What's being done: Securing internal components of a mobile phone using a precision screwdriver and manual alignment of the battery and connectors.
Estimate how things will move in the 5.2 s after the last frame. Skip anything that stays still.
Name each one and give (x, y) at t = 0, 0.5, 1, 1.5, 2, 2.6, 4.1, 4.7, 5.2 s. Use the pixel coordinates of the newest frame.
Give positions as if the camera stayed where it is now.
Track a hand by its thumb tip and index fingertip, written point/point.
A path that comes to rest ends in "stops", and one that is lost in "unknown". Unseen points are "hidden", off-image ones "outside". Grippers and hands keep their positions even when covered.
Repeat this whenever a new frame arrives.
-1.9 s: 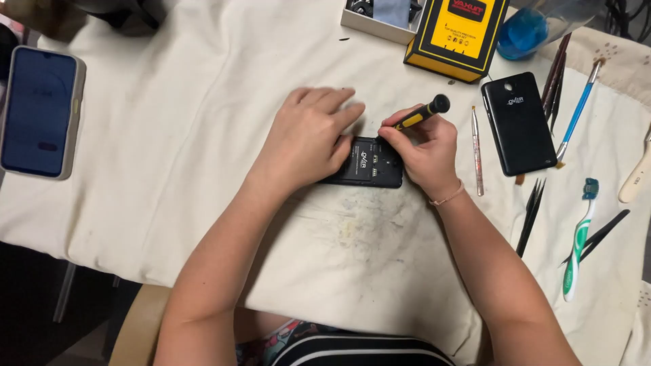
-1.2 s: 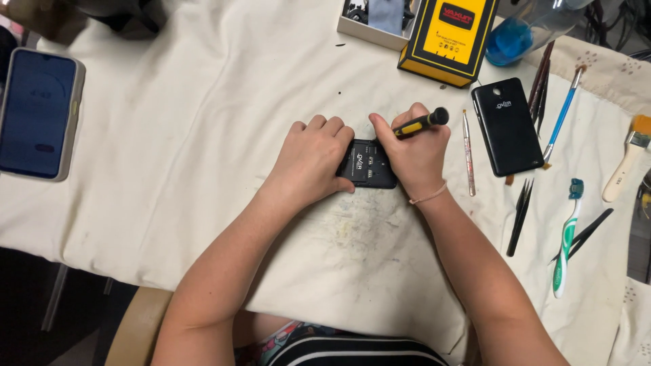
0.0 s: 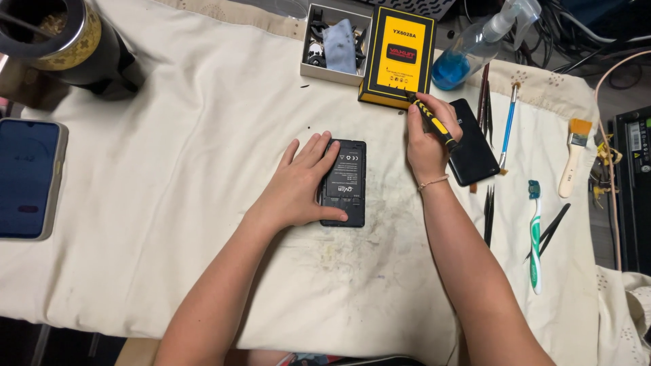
black phone with exposed battery: (345, 183) (343, 184) (341, 181) (339, 180) (339, 180) (345, 179) (324, 151) (318, 156) (312, 157)
black and yellow precision screwdriver: (433, 121) (439, 127) (393, 146) (388, 149) (391, 156) (408, 134) (394, 132) (376, 144) (372, 139)
left hand: (348, 223)/(336, 144) (343, 182)/(335, 139) (335, 163)/(331, 145) (331, 156)/(333, 150) (330, 158)/(330, 158) (367, 232)/(340, 145) (346, 203)/(297, 124) (299, 198)/(303, 135) (327, 174)/(364, 145)
right hand: (416, 104)/(419, 94) (417, 107)/(420, 98) (371, 141)/(358, 145) (361, 144)/(351, 147) (353, 152)/(354, 153) (381, 127)/(372, 140) (365, 131)/(362, 137) (343, 154)/(345, 160) (343, 154)/(352, 161)

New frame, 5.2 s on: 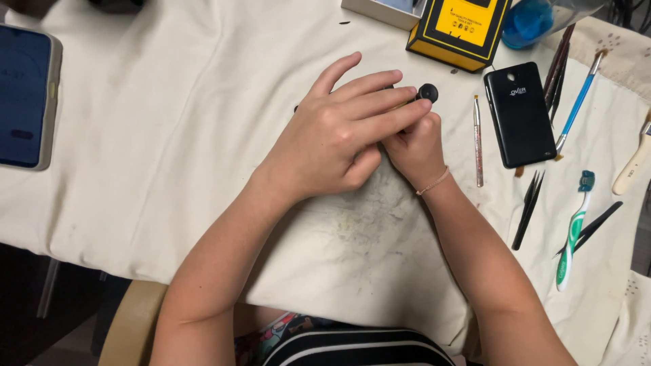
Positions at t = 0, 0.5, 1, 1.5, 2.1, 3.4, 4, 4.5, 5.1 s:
black and yellow precision screwdriver: (419, 102) (411, 105) (410, 106) (410, 110) (412, 108) (406, 109) (412, 101) (394, 102) (405, 112)
left hand: (370, 138)/(425, 108) (382, 121)/(427, 101) (370, 123)/(423, 103) (369, 125)/(421, 111) (371, 127)/(425, 110) (326, 43)/(334, 18) (378, 124)/(429, 93) (351, 117)/(409, 88) (356, 131)/(424, 109)
right hand: (381, 115)/(389, 125) (383, 122)/(394, 92) (384, 129)/(391, 98) (379, 125)/(396, 112) (387, 127)/(388, 97) (377, 123)/(394, 97) (388, 119)/(390, 116) (383, 120)/(378, 114) (380, 123)/(386, 105)

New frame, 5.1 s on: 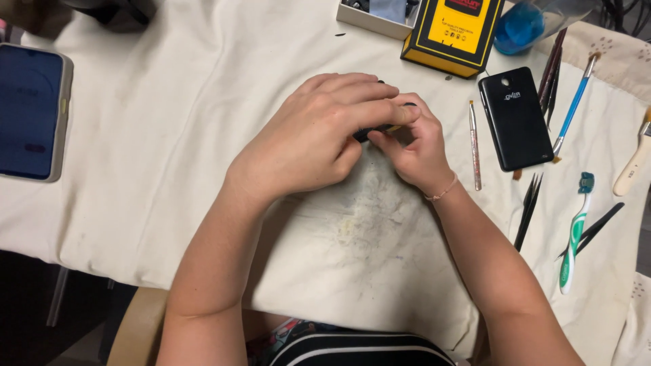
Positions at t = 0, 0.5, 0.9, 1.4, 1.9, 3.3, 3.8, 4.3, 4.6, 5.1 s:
black and yellow precision screwdriver: (395, 119) (395, 121) (395, 116) (399, 120) (394, 117) (395, 115) (393, 115) (412, 93) (487, 86) (510, 77)
left hand: (346, 139)/(411, 116) (345, 138)/(410, 116) (339, 133)/(406, 107) (348, 140)/(415, 121) (341, 134)/(406, 110) (330, 142)/(407, 106) (329, 144)/(399, 107) (343, 122)/(338, 102) (303, 52)/(297, 59) (288, 53)/(290, 36)
right hand: (372, 130)/(378, 113) (367, 126)/(383, 114) (377, 125)/(381, 119) (370, 128)/(394, 127) (374, 127)/(386, 121) (385, 124)/(377, 122) (373, 126)/(392, 120) (388, 110)/(395, 106) (464, 84)/(472, 85) (495, 68)/(502, 63)

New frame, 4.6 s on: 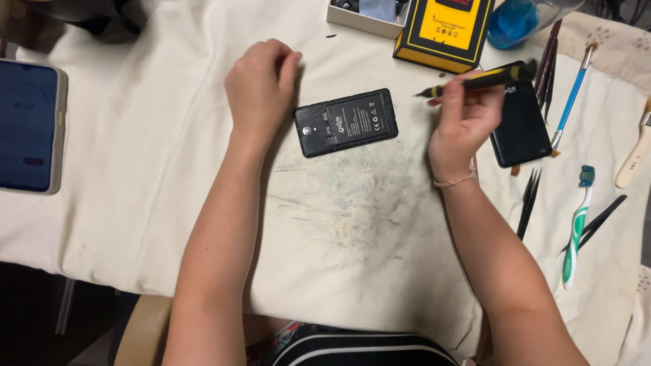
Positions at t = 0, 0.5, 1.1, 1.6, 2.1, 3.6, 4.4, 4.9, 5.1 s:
black and yellow precision screwdriver: (478, 82) (502, 73) (501, 73) (464, 85) (433, 95) (439, 96) (439, 97) (438, 97) (434, 95)
left hand: (293, 55)/(288, 63) (278, 57)/(280, 39) (288, 61)/(288, 47) (348, 88)/(350, 71) (376, 106)/(380, 104) (371, 98)/(367, 103) stops
right hand: (455, 81)/(463, 82) (486, 64)/(493, 58) (482, 64)/(490, 57) (454, 80)/(451, 82) (432, 88)/(418, 99) (434, 90)/(426, 93) stops

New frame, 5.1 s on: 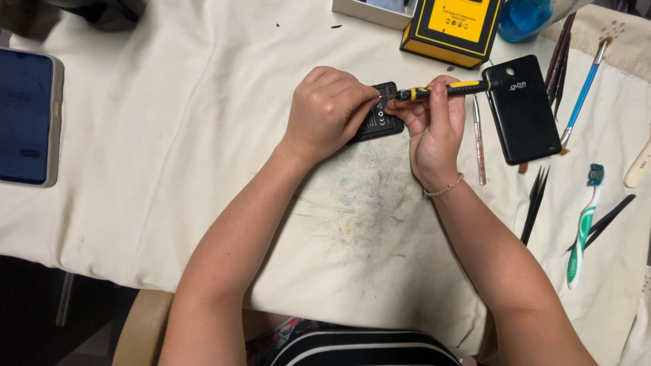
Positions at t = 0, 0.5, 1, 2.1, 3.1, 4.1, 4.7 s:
black phone with exposed battery: (354, 114) (354, 114) (354, 114) (354, 116) (349, 114) (334, 98) (334, 98)
black and yellow precision screwdriver: (442, 90) (445, 91) (447, 91) (475, 88) (453, 96) (429, 99) (431, 103)
left hand: (374, 92)/(372, 99) (373, 95)/(374, 94) (372, 96)/(373, 96) (377, 100)/(373, 78) (380, 148)/(382, 89) (394, 103)/(448, 84) (390, 104)/(450, 93)
right hand: (439, 85)/(431, 88) (442, 87)/(427, 88) (437, 89)/(430, 86) (449, 80)/(443, 86) (418, 105)/(416, 113) (390, 106)/(403, 82) (392, 102)/(409, 103)

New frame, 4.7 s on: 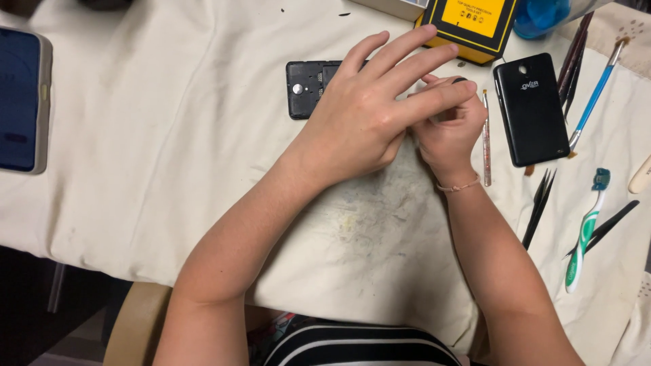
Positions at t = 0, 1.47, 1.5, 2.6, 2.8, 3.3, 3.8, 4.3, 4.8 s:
black and yellow precision screwdriver: (445, 98) (430, 85) (430, 86) (435, 97) (426, 89) (441, 91) (437, 92) (423, 91) (428, 92)
left hand: (402, 97)/(468, 88) (400, 91)/(455, 75) (398, 90)/(453, 73) (397, 101)/(449, 98) (389, 89)/(452, 77) (401, 99)/(446, 92) (403, 90)/(458, 87) (392, 85)/(457, 76) (385, 92)/(455, 80)
right hand: (402, 95)/(419, 96) (413, 100)/(418, 82) (415, 98)/(414, 88) (405, 89)/(427, 87) (413, 98)/(413, 94) (403, 95)/(423, 69) (395, 93)/(434, 96) (402, 101)/(418, 61) (402, 97)/(415, 91)

